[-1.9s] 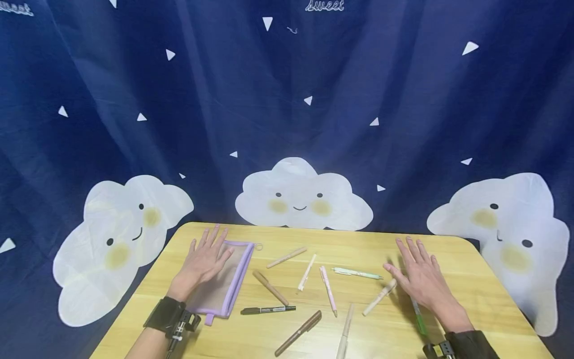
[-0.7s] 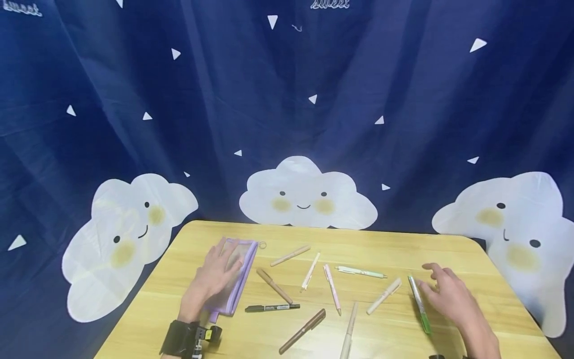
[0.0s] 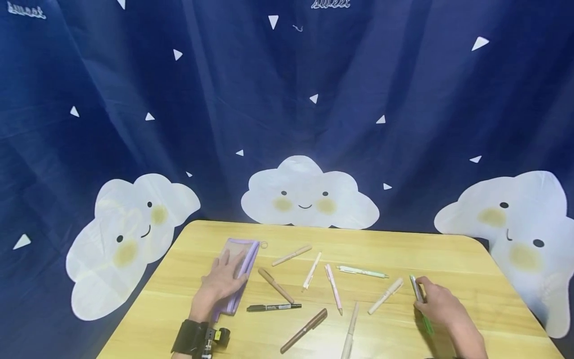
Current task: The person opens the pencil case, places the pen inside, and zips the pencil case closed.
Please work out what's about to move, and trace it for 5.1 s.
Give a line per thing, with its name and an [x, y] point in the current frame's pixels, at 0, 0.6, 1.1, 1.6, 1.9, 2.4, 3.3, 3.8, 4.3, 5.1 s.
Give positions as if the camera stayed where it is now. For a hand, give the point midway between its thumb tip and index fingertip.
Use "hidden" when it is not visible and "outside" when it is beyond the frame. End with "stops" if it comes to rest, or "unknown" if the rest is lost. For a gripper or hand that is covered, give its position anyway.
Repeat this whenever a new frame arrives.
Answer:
purple mesh pencil case: [232, 277] [235, 274] [238, 271] [241, 268] [241, 269] stops
pen with bright green cap: [421, 303] [423, 302] [408, 274] [388, 266] [373, 259] [368, 260] [347, 261] [299, 260] [275, 261] [255, 270]
left hand: [245, 263] [240, 257] [239, 249] stops
right hand: [417, 294] [422, 292] [407, 274] [388, 261] [373, 257] [368, 259] [349, 259] [303, 256] [280, 258] [256, 264]

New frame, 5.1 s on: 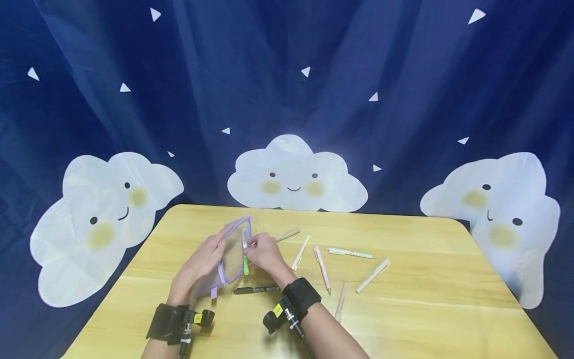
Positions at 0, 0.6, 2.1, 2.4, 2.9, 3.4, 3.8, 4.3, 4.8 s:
cream white pen: [373, 275] [373, 275] [373, 276] [371, 278] [374, 279] [365, 262] [357, 250] [341, 241] [308, 238]
right hand: [244, 248] [247, 247] [385, 273] [378, 277] [382, 279] [373, 267] [361, 258] [343, 249] [307, 244]

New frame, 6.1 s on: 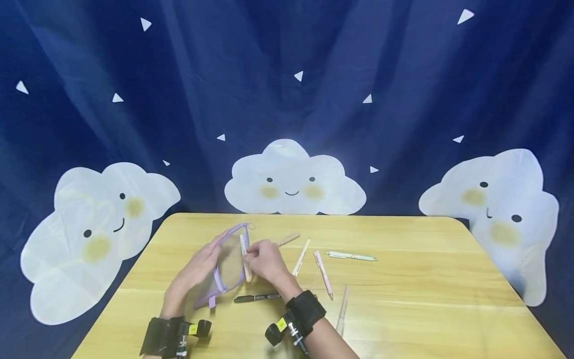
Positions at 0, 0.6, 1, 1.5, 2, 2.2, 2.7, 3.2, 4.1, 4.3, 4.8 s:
pale mint green pen: [352, 256] [352, 256] [352, 256] [352, 256] [352, 256] [352, 256] [338, 257] [336, 251] [312, 251] [303, 251] [273, 252]
right hand: [245, 256] [240, 257] [264, 258] [312, 251] [338, 252] [343, 255] [350, 260] [350, 251] [331, 250] [323, 251] [287, 256]

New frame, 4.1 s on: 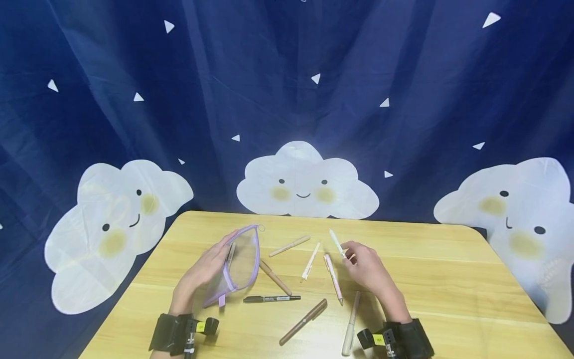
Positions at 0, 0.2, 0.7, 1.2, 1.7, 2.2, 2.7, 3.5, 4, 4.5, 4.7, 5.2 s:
pale mint green pen: [343, 251] [335, 250] [298, 252] [267, 256] [239, 260] hidden hidden hidden hidden hidden hidden hidden
translucent gray pen: [352, 323] [352, 323] [352, 323] [352, 323] [352, 323] [352, 323] [352, 323] [348, 323] [348, 322] [347, 324] [347, 315] [343, 279]
right hand: [342, 254] [334, 254] [298, 258] [268, 262] [244, 262] [269, 254] [333, 271] [350, 320] [352, 324] [357, 324] [356, 316] [347, 288]

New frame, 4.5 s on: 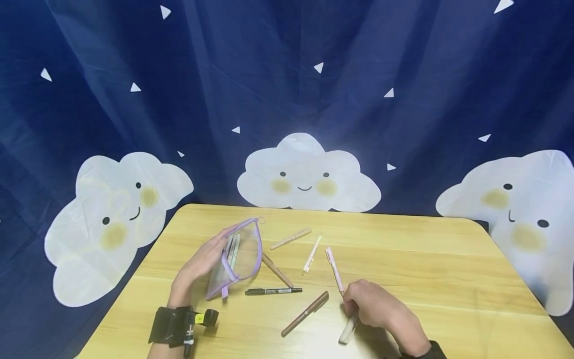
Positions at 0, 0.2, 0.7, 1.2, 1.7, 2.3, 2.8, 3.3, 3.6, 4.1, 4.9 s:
translucent gray pen: [352, 320] [351, 311] [347, 275] [335, 262] [305, 255] [266, 252] [237, 249] hidden hidden hidden hidden
right hand: [359, 318] [358, 310] [349, 282] [332, 264] [301, 255] [264, 252] [246, 249] [281, 258] [309, 291] [313, 310] [316, 311]

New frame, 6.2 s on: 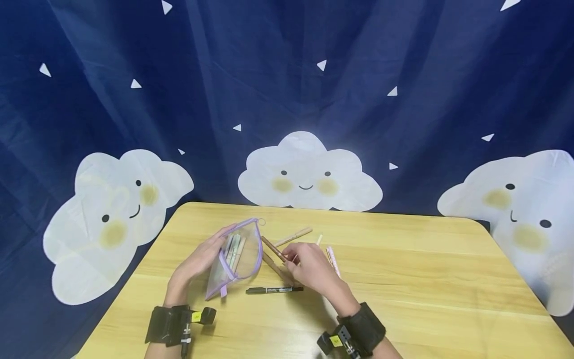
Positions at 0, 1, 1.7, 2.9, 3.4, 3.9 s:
dark brown pen: [280, 255] [237, 248] hidden [236, 247] stops
tan pen: [275, 269] [275, 269] [275, 269] [275, 265] [286, 248] [273, 253]
right hand: [283, 262] [262, 246] [324, 243] [277, 270] [288, 256] [276, 260]

